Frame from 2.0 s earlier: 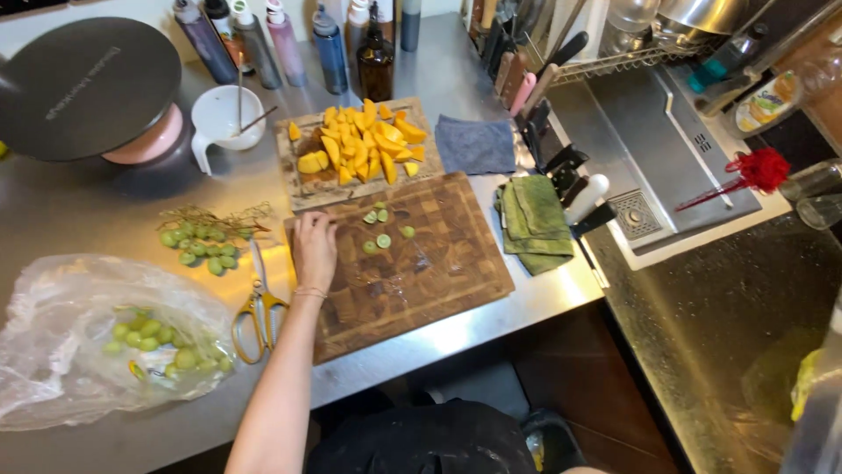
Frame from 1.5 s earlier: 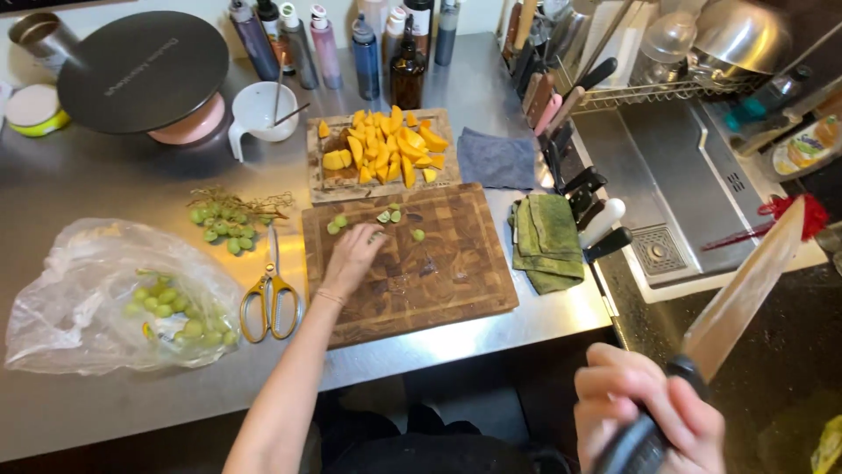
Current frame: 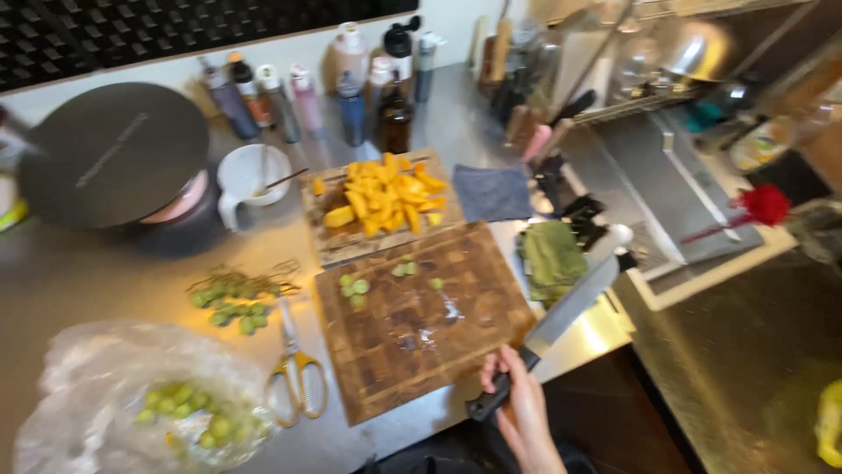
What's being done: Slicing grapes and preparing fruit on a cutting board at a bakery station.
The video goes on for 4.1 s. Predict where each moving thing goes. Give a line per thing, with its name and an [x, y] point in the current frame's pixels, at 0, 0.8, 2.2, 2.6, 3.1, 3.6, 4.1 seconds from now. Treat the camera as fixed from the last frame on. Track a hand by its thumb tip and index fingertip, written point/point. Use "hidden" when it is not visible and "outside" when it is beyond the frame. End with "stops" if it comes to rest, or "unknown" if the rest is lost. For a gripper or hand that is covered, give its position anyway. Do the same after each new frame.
black-handled kitchen knife: [550, 336] [508, 323] [472, 351] [441, 324] [470, 352] [457, 350] [483, 381]
right hand: [511, 352]/[508, 370] [482, 349]/[473, 366] [503, 396]/[515, 404] [465, 360]/[480, 367] [500, 399]/[513, 413] [487, 393]/[506, 406] [518, 426]/[534, 434]

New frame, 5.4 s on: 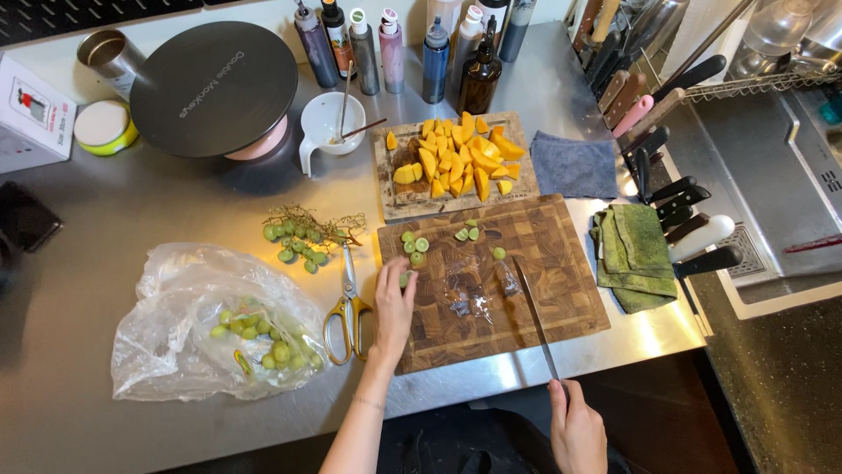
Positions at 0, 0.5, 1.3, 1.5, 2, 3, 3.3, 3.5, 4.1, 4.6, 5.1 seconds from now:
black-handled kitchen knife: [539, 329] [540, 333] [642, 411] [640, 410] [594, 346] [580, 351] [649, 405] outside [686, 375] [557, 316] [470, 281]
green grape: [404, 279] [404, 264] [377, 260] [377, 260] [377, 260] [377, 260] [377, 260] [377, 260] hidden hidden hidden
left hand: [417, 275]/[410, 260] [414, 255]/[395, 242] [477, 258]/[473, 246] [483, 252]/[480, 242] [438, 227]/[437, 212] [558, 313]/[567, 288] [567, 322]/[574, 306] outside/[669, 470] [494, 334]/[498, 318] [406, 222]/[405, 210] [289, 277]/[268, 254]
right hand: [554, 388]/[557, 388] [571, 400]/[572, 398] [650, 462]/[686, 463] [643, 465]/[679, 467] [601, 403]/[632, 402] [584, 385]/[617, 375] [655, 463]/[684, 455] outside [687, 443]/[697, 438] [572, 378]/[584, 369] [487, 334]/[495, 331]

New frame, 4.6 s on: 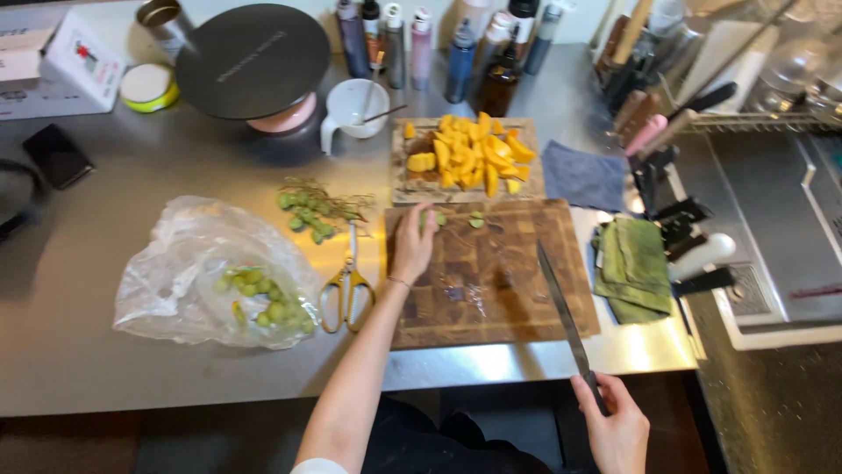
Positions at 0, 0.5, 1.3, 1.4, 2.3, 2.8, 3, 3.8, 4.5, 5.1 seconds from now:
black-handled kitchen knife: [568, 323] [486, 278] [515, 288] [523, 290] [538, 311] [542, 319] [533, 324] [528, 319] [542, 309] [497, 282]
green grape: hidden hidden [307, 231] [321, 235] [445, 266] [513, 282] [512, 283] [446, 251] [433, 250] [433, 250]
left hand: [431, 213]/[430, 203] [311, 254]/[294, 229] [331, 233]/[321, 221] [398, 244]/[398, 234] [519, 302]/[527, 287] [509, 293]/[510, 278] [507, 294]/[508, 281] [453, 259]/[450, 248] [389, 210]/[386, 195] [310, 207]/[307, 208]
right hand: [577, 384]/[590, 378] [497, 331]/[505, 330] [522, 344]/[522, 343] [533, 347]/[520, 350] [558, 360]/[566, 377] [565, 378]/[569, 396] [560, 388]/[566, 408] [542, 363]/[569, 372] [560, 358]/[574, 359] [505, 330]/[513, 334]

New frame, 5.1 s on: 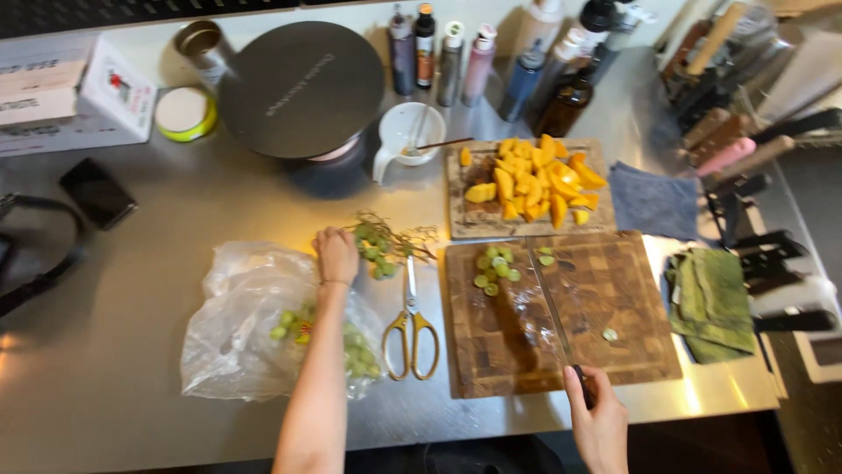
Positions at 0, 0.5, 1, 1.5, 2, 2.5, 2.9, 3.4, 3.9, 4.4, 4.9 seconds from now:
black-handled kitchen knife: [555, 323] [607, 362] [608, 360] [594, 376] [573, 330] [574, 340] [591, 385] [576, 371] [596, 392] [618, 356] [643, 365]
green grape: hidden hidden [568, 333] [568, 324] [565, 328] [562, 331] [556, 327] [555, 326] [552, 324] hidden hidden
left hand: [346, 233]/[342, 233] [334, 232]/[321, 229] [567, 345]/[571, 319] [564, 341]/[570, 327] [567, 339]/[570, 327] [558, 341]/[562, 322] [552, 339]/[553, 324] [550, 340]/[553, 324] [563, 328]/[557, 321] [545, 308]/[556, 301] [598, 330]/[590, 306]
right hand: [569, 378]/[575, 379] [622, 422]/[621, 423] [635, 426]/[626, 433] [626, 436]/[632, 452] [597, 380]/[595, 392] [598, 391]/[600, 406] [625, 449]/[626, 465] [611, 429]/[615, 442] [622, 446]/[652, 454] [632, 411]/[662, 423] [652, 417]/[678, 429]

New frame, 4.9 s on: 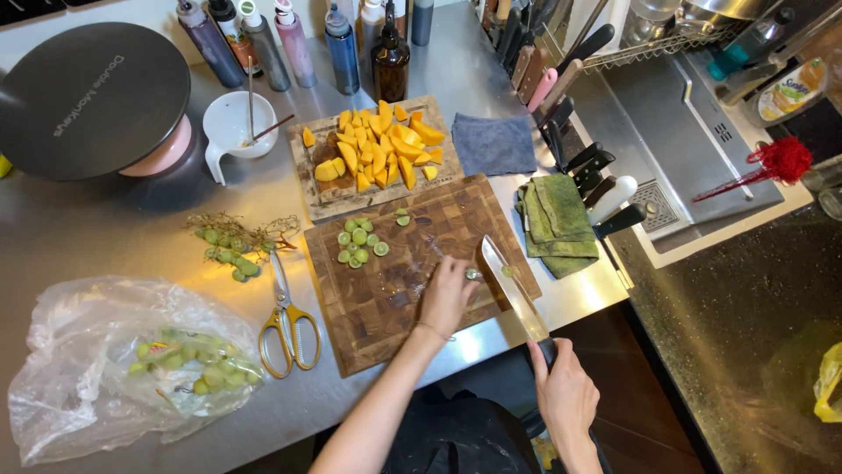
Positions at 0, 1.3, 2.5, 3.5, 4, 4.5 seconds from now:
black-handled kitchen knife: [518, 300] [438, 284] [502, 297] [481, 300] [485, 315] [480, 321]
green grape: hidden hidden [469, 279] [459, 276] [449, 273] [447, 281]
left hand: [477, 280]/[467, 260] [238, 251]/[225, 260] [467, 286]/[464, 272] [456, 285]/[455, 269] [451, 285]/[451, 273] [444, 280]/[439, 268]
right hand: [532, 345]/[558, 348] [464, 337]/[455, 353] [528, 342]/[520, 356] [508, 345]/[516, 358] [519, 364]/[527, 384] [511, 370]/[522, 384]

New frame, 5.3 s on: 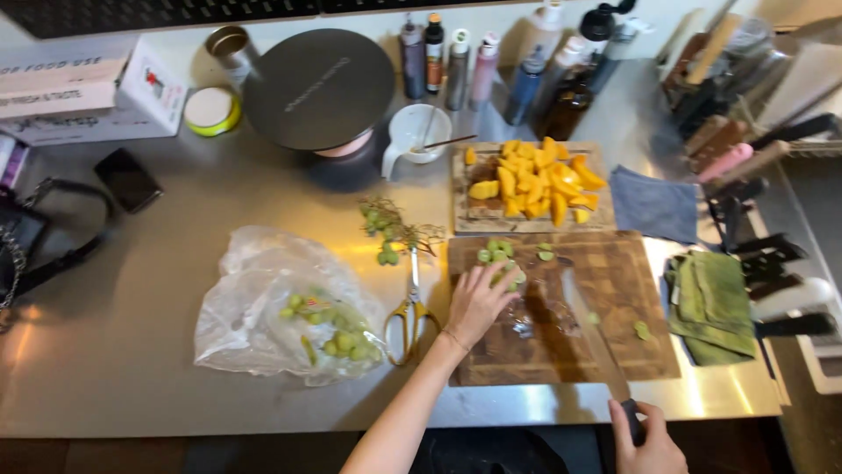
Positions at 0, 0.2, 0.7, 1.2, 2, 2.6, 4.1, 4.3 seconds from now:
black-handled kitchen knife: [600, 349] [592, 334] [588, 341] [602, 354] [606, 359] [582, 319] [599, 380] [602, 358]
bunch of green grapes on stem: [395, 229] [398, 223] [396, 237] [363, 236] [392, 248] stops
green grape: hidden hidden [379, 235] [442, 262] [575, 319] [576, 323] hidden [520, 262]
left hand: [507, 284]/[509, 265] [396, 241]/[394, 232] [388, 241]/[376, 231] [351, 228]/[339, 222] [578, 334]/[584, 316] [579, 329]/[583, 317] [551, 311]/[551, 303] [526, 277]/[533, 261]
right hand: [612, 409]/[636, 411] [599, 392]/[612, 395] [596, 404]/[605, 408] [616, 418]/[619, 418] [637, 422]/[635, 438] [607, 373]/[600, 385] [622, 428]/[661, 435] [628, 422]/[660, 422]

